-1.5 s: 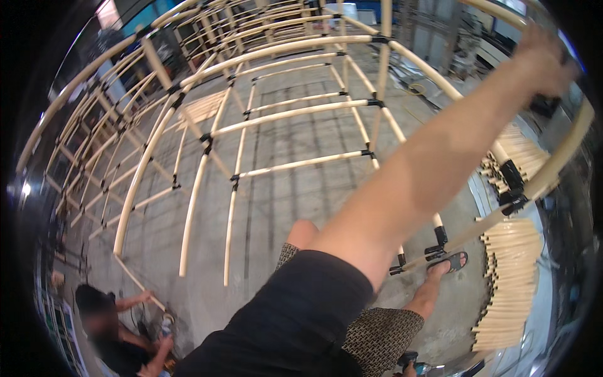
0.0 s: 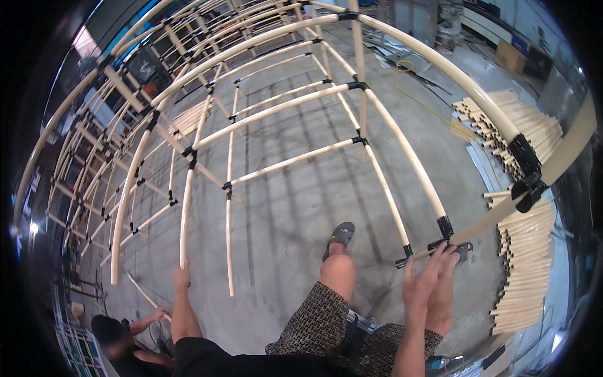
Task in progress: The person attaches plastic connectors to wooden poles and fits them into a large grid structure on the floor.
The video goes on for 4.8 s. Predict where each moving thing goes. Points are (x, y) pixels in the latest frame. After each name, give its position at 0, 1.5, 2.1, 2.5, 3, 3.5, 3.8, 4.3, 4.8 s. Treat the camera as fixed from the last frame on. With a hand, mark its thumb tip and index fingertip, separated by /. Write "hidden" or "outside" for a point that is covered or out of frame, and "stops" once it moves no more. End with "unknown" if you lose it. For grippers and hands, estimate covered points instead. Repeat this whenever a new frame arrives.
long beige pole: hidden outside outside outside hidden hidden hidden hidden (352, 191)
left hand: (186, 260)/(185, 269) (290, 236)/(291, 238) (295, 238)/(296, 242) (299, 233)/(302, 241) (328, 263)/(325, 269) (336, 263)/(332, 267) (335, 264)/(331, 265) (334, 263)/(333, 272) outside
right hand: (415, 259)/(447, 243) outside outside outside outside outside outside outside outside

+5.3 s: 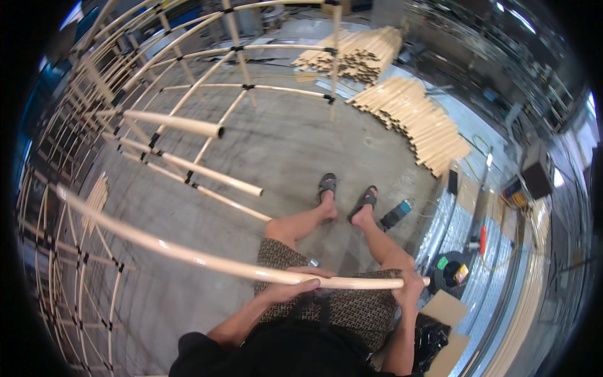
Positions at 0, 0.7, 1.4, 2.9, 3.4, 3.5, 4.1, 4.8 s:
long beige pole: (231, 268) (361, 294) (351, 318) (293, 324) (308, 336) (325, 339) (381, 357) (391, 367)
left hand: (319, 286)/(329, 273) (326, 299)/(339, 307) (341, 316)/(340, 307) (359, 340)/(357, 330) (360, 347)/(356, 336) (358, 346)/(355, 335) (349, 334)/(344, 330) (348, 330)/(344, 327)
right hand: (393, 275)/(399, 278) (423, 281)/(428, 279) (405, 334)/(420, 329) (363, 374)/(356, 376) outside outside outside outside

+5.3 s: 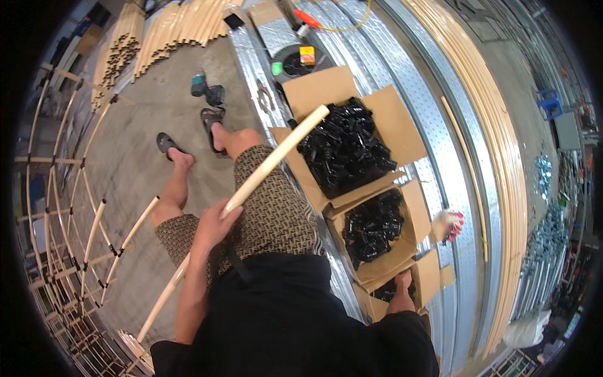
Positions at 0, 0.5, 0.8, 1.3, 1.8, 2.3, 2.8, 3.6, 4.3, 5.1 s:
long beige pole: (224, 213) (229, 234) (238, 230) (238, 238) (230, 243) (224, 249) (227, 247) (236, 246) stops
black pole connector: hidden hidden (421, 176) (247, 184) (228, 179) (216, 182) (217, 192) (221, 192) (215, 194) (216, 195)
left hand: (239, 210)/(233, 204) (249, 209)/(239, 205) (247, 208)/(239, 203) (241, 217)/(237, 211) (231, 208)/(231, 192) (219, 197)/(229, 200) (217, 197)/(223, 194) (221, 200)/(223, 193) (210, 204)/(214, 197) (209, 201)/(210, 193)
right hand: (393, 268)/(403, 266) (417, 253)/(424, 256) (427, 183)/(423, 182) (252, 193)/(246, 180) (221, 180)/(223, 181) (206, 192)/(205, 179) (210, 204)/(204, 188) (215, 204)/(208, 188) (214, 204)/(211, 187) (217, 203)/(213, 187)

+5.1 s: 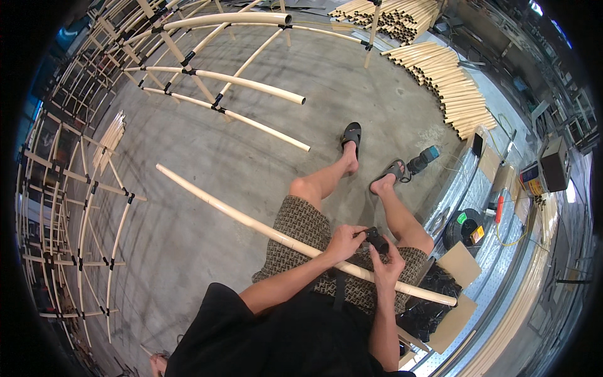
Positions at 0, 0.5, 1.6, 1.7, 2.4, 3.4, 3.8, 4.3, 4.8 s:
right hand: (373, 247)/(384, 236) (370, 250)/(384, 237) (368, 250)/(384, 237) (368, 249)/(384, 237) (371, 246)/(381, 235) (362, 244)/(375, 231) stops

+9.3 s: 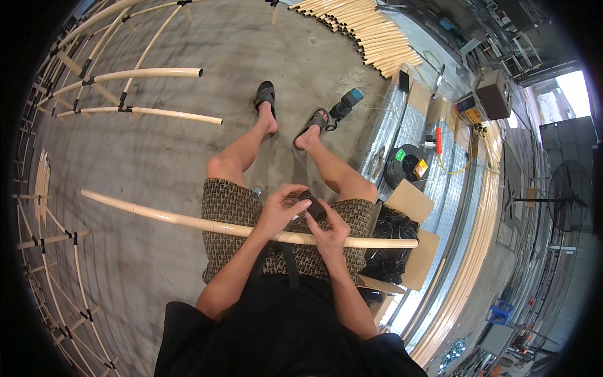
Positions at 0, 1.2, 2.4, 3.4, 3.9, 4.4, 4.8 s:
black pole connector: (312, 205) (312, 204) (313, 206) (392, 213) (425, 263) (424, 259) (425, 255)
left hand: (307, 202)/(307, 191) (297, 199)/(299, 195) (299, 203)/(301, 199) (315, 242)/(315, 230) (318, 256)/(315, 244) (314, 252)/(312, 239) (314, 252)/(312, 239)
right hand: (308, 215)/(320, 199) (309, 212)/(320, 198) (309, 212)/(320, 202) (385, 217)/(397, 214) (424, 263)/(427, 264) (422, 257)/(424, 258) (421, 254)/(425, 254)

